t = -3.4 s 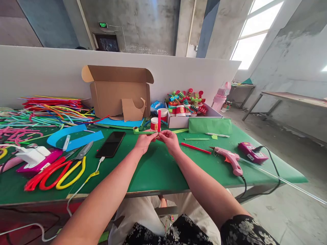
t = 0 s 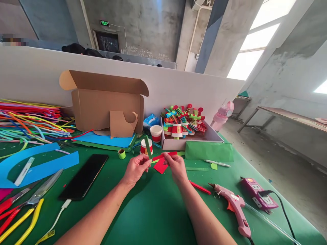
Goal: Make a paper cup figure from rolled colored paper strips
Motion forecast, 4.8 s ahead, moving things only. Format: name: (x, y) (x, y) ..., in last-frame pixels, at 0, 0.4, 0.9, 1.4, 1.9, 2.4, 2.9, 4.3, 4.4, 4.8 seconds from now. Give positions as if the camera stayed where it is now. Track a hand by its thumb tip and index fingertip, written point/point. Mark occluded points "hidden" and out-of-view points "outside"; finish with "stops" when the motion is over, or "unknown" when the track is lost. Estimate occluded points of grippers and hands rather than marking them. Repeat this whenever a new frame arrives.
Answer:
left hand: (154, 160)/(150, 163) (152, 157)/(148, 161) (156, 161)/(154, 160) (144, 150)/(139, 157) (146, 150)/(145, 152) (153, 159)/(150, 161) (155, 163)/(152, 163) (154, 159)/(151, 160) (155, 161)/(153, 160) (157, 161)/(154, 165)
right hand: (163, 153)/(160, 156) (167, 153)/(166, 151) (153, 161)/(155, 163) (152, 161)/(155, 166) (157, 157)/(159, 162) (155, 160)/(156, 161) (155, 162)/(156, 162) (154, 159)/(155, 161) stops

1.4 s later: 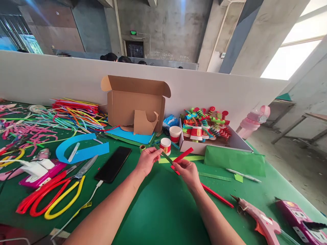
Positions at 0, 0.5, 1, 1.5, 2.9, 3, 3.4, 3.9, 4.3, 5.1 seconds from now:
left hand: (164, 149)/(159, 155) (166, 150)/(165, 152) (172, 159)/(168, 161) (174, 163)/(170, 163) (173, 159)/(170, 160) (174, 161)/(172, 160) (176, 162)/(172, 165) (175, 163)/(171, 167) (174, 161)/(170, 163) (175, 161)/(172, 161)

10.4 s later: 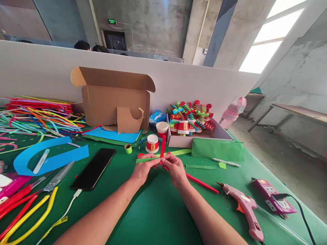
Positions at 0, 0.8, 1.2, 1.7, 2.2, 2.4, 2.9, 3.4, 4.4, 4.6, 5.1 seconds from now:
red and green folded paper strips: (161, 157) (160, 157) (160, 156) (163, 162) (164, 173) (162, 161) (160, 156) stops
left hand: (161, 159)/(159, 162) (158, 150)/(156, 159) (163, 156)/(158, 160) (166, 162)/(161, 167) (167, 173)/(159, 173) (164, 161)/(158, 164) (163, 157)/(159, 158) (164, 157)/(160, 159) (170, 161)/(166, 157) (166, 157)/(163, 156) (163, 157)/(161, 157)
right hand: (160, 158)/(162, 160) (159, 158)/(162, 159) (159, 158)/(160, 158) (162, 159)/(162, 162) (170, 151)/(174, 157) (180, 145)/(182, 148) (164, 156)/(161, 157) (161, 157)/(162, 157) (164, 153)/(165, 157) (163, 154)/(164, 156) (161, 156)/(163, 157)

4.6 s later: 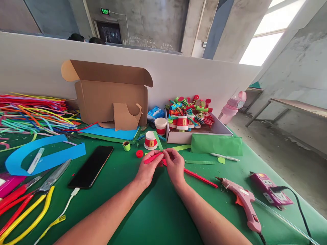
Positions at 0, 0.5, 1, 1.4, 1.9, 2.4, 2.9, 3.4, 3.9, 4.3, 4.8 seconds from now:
left hand: (165, 154)/(163, 153) (162, 153)/(160, 153) (161, 152)/(159, 154) (161, 152)/(159, 154) (160, 152)/(157, 155) (146, 141)/(145, 145) (159, 151)/(157, 154) (162, 152)/(158, 155) (163, 154)/(159, 156) (162, 154)/(161, 156) (164, 156)/(162, 154)
right hand: (162, 150)/(163, 153) (160, 152)/(162, 154) (160, 153)/(161, 155) (160, 152)/(163, 154) (157, 154)/(160, 157) (163, 151)/(166, 153) (161, 153)/(163, 154) (161, 154)/(161, 154) (160, 153)/(161, 156) (160, 153)/(162, 154) (163, 151)/(164, 152)

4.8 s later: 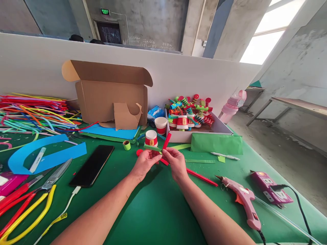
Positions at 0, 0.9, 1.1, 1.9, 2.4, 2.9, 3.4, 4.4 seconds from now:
red and green folded paper strips: (162, 151) (160, 152) (160, 151) (159, 153) (159, 152) (161, 152) (166, 149) (169, 148)
left hand: (164, 154)/(162, 153) (162, 152)/(160, 156) (162, 152)/(160, 155) (162, 153)/(158, 157) (164, 154)/(159, 158) (162, 153)/(158, 155) (154, 146)/(151, 148) (145, 139)/(145, 145)

